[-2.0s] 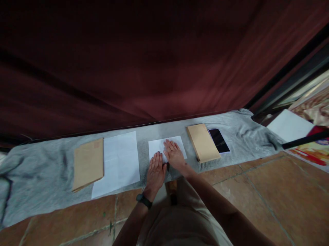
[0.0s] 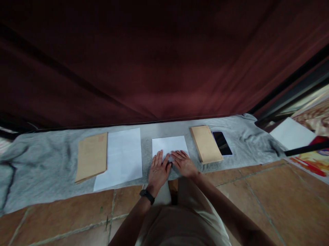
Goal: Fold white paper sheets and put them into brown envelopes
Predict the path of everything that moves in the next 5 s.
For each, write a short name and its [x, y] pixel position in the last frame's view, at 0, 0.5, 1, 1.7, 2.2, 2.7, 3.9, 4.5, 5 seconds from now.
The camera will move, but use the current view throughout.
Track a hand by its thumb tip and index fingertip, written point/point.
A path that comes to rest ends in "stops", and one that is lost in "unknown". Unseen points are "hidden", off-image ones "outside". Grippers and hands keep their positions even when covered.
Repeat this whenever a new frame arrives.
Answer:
left hand: [169, 165]/[169, 154] [169, 165]/[168, 155] [172, 169]/[174, 161] [172, 169]/[174, 161] [169, 162]/[171, 155] [168, 149]/[165, 141] [176, 148]/[170, 140] [163, 150]/[157, 141] [163, 150]/[157, 141]
right hand: [173, 162]/[170, 155] [171, 153]/[168, 148] [172, 155]/[167, 151] [172, 151]/[167, 146] [171, 147]/[169, 141] [171, 147]/[170, 140] [179, 147]/[182, 138] [179, 146]/[183, 138] [168, 149]/[168, 141]

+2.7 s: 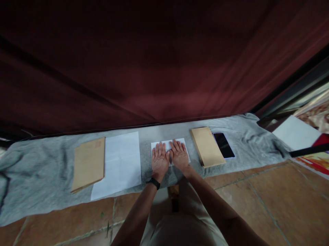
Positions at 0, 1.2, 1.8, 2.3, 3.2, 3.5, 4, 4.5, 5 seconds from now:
left hand: [168, 153]/[165, 144] [176, 152]/[170, 143] [163, 155]/[157, 146] [163, 155]/[157, 145] [160, 155]/[156, 146] [175, 168]/[173, 156] [177, 171]/[174, 159] [172, 160]/[169, 150] [162, 166]/[159, 155]
right hand: [171, 151]/[170, 143] [180, 150]/[183, 141] [180, 150]/[183, 141] [168, 153]/[168, 145] [182, 153]/[184, 144] [182, 153]/[184, 144] [182, 153]/[184, 144] [182, 154]/[184, 144] [181, 155]/[181, 145]

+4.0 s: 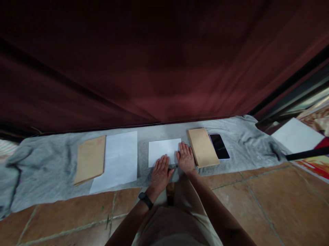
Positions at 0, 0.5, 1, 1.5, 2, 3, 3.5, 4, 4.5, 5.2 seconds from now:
folded white paper sheet: [166, 152] [166, 152] [166, 153] [166, 152] [166, 152] [166, 153] [166, 153] [163, 131] [168, 154] [168, 153]
left hand: [172, 170]/[169, 158] [168, 159]/[165, 149] [158, 164]/[155, 154] [161, 157]/[159, 148] [158, 159]/[153, 150] unknown
right hand: [178, 153]/[180, 144] [178, 153]/[180, 144] [176, 154]/[177, 145] [166, 156]/[165, 148] [176, 153]/[178, 144] [176, 167]/[181, 157] [176, 168]/[180, 157] [180, 165]/[183, 154] [185, 163]/[183, 153] [159, 161]/[155, 157]

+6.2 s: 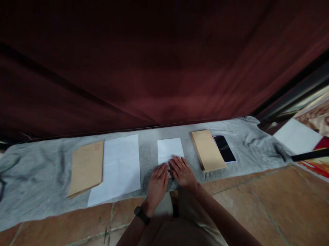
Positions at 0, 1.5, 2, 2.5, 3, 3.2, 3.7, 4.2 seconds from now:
folded white paper sheet: [171, 155] [171, 157] [172, 157] [171, 158] [171, 158] [171, 158] [171, 159] [172, 162]
left hand: [168, 175]/[170, 165] [158, 180]/[161, 168] [160, 179]/[166, 169] [162, 172]/[162, 165] [160, 176]/[165, 165] [160, 177]/[166, 164] [157, 177]/[167, 168] [156, 175]/[166, 166]
right hand: [173, 170]/[169, 161] [184, 175]/[184, 163] [183, 177]/[180, 166] [183, 178]/[180, 167] unknown

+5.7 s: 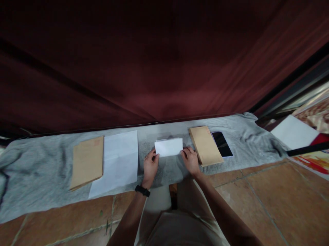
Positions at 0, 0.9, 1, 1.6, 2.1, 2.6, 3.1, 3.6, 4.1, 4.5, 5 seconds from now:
folded white paper sheet: [169, 147] [169, 146] [169, 146] [169, 147] [169, 146] [168, 147] [168, 147] [170, 146] [171, 153] stops
left hand: [158, 154]/[157, 149] [158, 153]/[156, 146] [159, 153]/[157, 145] [159, 153]/[156, 146] [158, 153]/[156, 145] [158, 153]/[155, 145] [158, 154]/[155, 145] [158, 154]/[157, 147] [158, 161]/[161, 161] [156, 161]/[162, 159] [156, 163]/[163, 160]
right hand: [182, 152]/[181, 153] [182, 151]/[181, 151] [182, 151]/[181, 151] [180, 153]/[180, 148] [163, 154]/[163, 146] [169, 152]/[171, 143] [180, 152]/[183, 143] [179, 154]/[182, 143] [183, 158]/[179, 156] [185, 160]/[176, 154] [178, 154]/[173, 149]

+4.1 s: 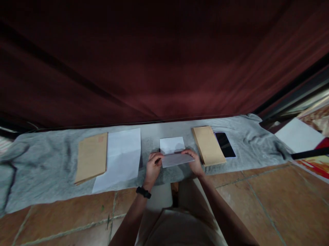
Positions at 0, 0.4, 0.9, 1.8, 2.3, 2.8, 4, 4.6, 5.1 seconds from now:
left hand: [161, 159]/[164, 159] [158, 159]/[164, 157] [159, 161]/[166, 159] [173, 149]/[170, 141] [170, 150]/[165, 141] [170, 158]/[169, 148] [179, 166]/[181, 156] [179, 167]/[181, 156] [178, 168]/[179, 159]
right hand: [186, 157]/[182, 155] [187, 159]/[178, 153] [180, 153]/[176, 147] [172, 158]/[171, 148] [173, 155]/[173, 147] [175, 154]/[175, 145] [165, 145]/[160, 141] [176, 144]/[173, 137] [178, 155]/[176, 147]

